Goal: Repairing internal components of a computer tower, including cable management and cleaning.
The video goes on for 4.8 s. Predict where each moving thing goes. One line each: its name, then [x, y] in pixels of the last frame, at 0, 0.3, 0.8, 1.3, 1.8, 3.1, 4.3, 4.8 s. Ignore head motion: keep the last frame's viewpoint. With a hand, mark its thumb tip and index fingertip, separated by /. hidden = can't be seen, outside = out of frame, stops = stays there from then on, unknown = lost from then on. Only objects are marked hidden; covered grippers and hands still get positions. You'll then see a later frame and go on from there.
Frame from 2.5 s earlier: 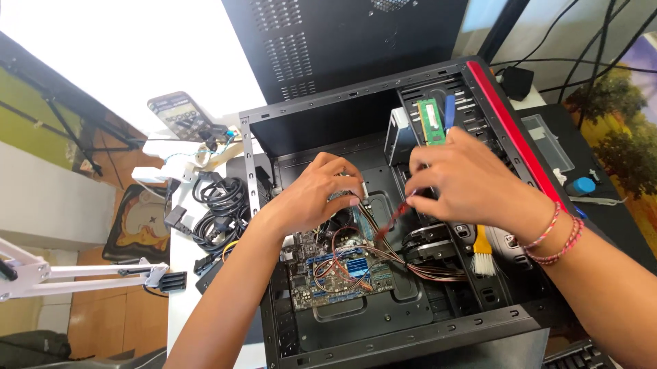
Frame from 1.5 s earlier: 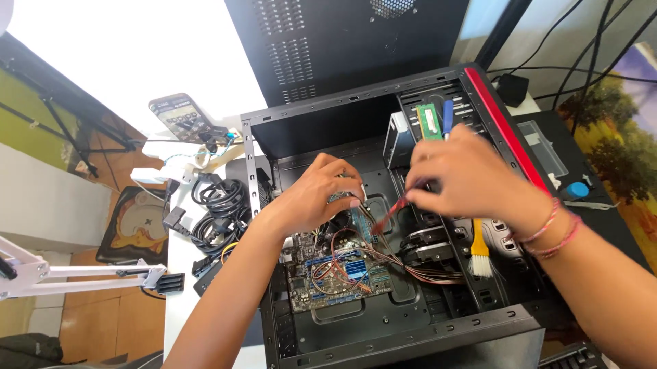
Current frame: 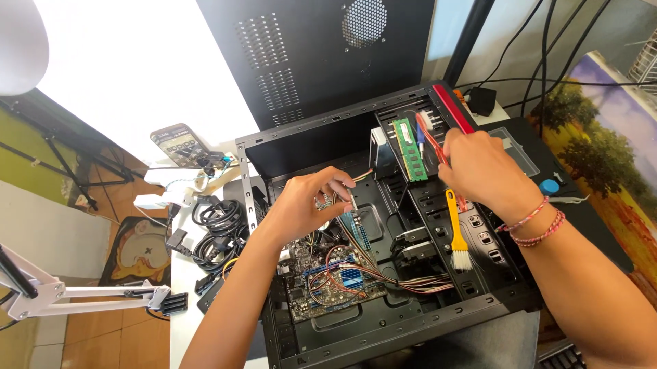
red toothbrush: [439, 154] [438, 159] [452, 169] stops
multicolored cable with black connector: [347, 230] [345, 229] [353, 200] [365, 212] [350, 232] [380, 208] [372, 221] [369, 222]
left hand: [350, 207]/[350, 186] [350, 217]/[350, 190] [359, 238]/[359, 230] [378, 275]/[393, 243] [340, 227]/[323, 216] [378, 159]/[374, 158] [387, 191]/[389, 178] [386, 191]/[387, 177]
right hand: [446, 165]/[455, 155] [446, 173]/[459, 165] [365, 182]/[369, 181] [357, 189]/[347, 184] [355, 213]/[334, 208] [413, 197]/[428, 191] [453, 231]/[477, 232] [467, 232]/[488, 232]

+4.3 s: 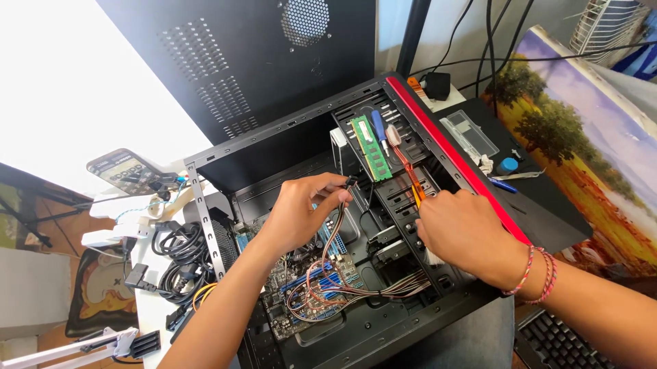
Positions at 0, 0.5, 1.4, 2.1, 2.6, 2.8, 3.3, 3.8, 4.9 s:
red toothbrush: [409, 168] [409, 168] [391, 135] [375, 123] stops
yellow cleaning brush: [419, 201] [419, 201] [419, 201] [433, 227] [413, 181] [377, 153] [343, 156] [348, 157] [355, 152]
multicolored cable with black connector: [335, 230] [332, 230] [330, 232] [334, 232] [334, 238] [352, 230] [341, 237] [341, 240] [339, 231]
left hand: [346, 196]/[347, 182] [345, 196]/[345, 181] [345, 198]/[347, 187] [347, 202]/[351, 190] [345, 195]/[347, 184] [339, 192]/[344, 185] [338, 194]/[343, 191] [335, 196]/[338, 193] [340, 193]/[336, 185]
right hand: [419, 226]/[441, 224] [432, 225]/[452, 222] [387, 178]/[409, 174] [425, 215]/[444, 218] [412, 199]/[428, 189] [370, 173]/[376, 153] [347, 180]/[339, 169] [351, 180]/[345, 173] [352, 175]/[343, 167]

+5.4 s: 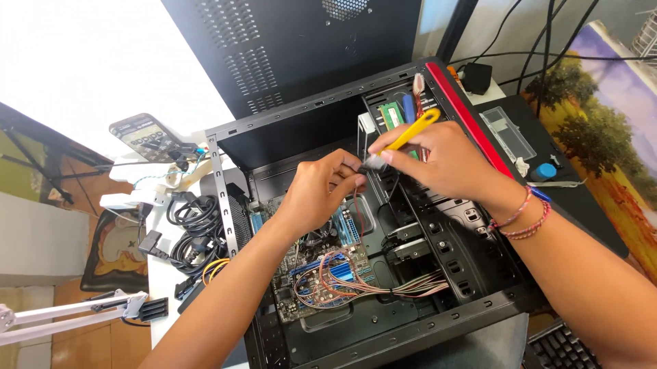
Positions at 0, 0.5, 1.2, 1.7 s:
right hand: [385, 156]/[376, 148] [387, 162]/[377, 156] [381, 167]/[371, 161] [384, 158]/[374, 150]

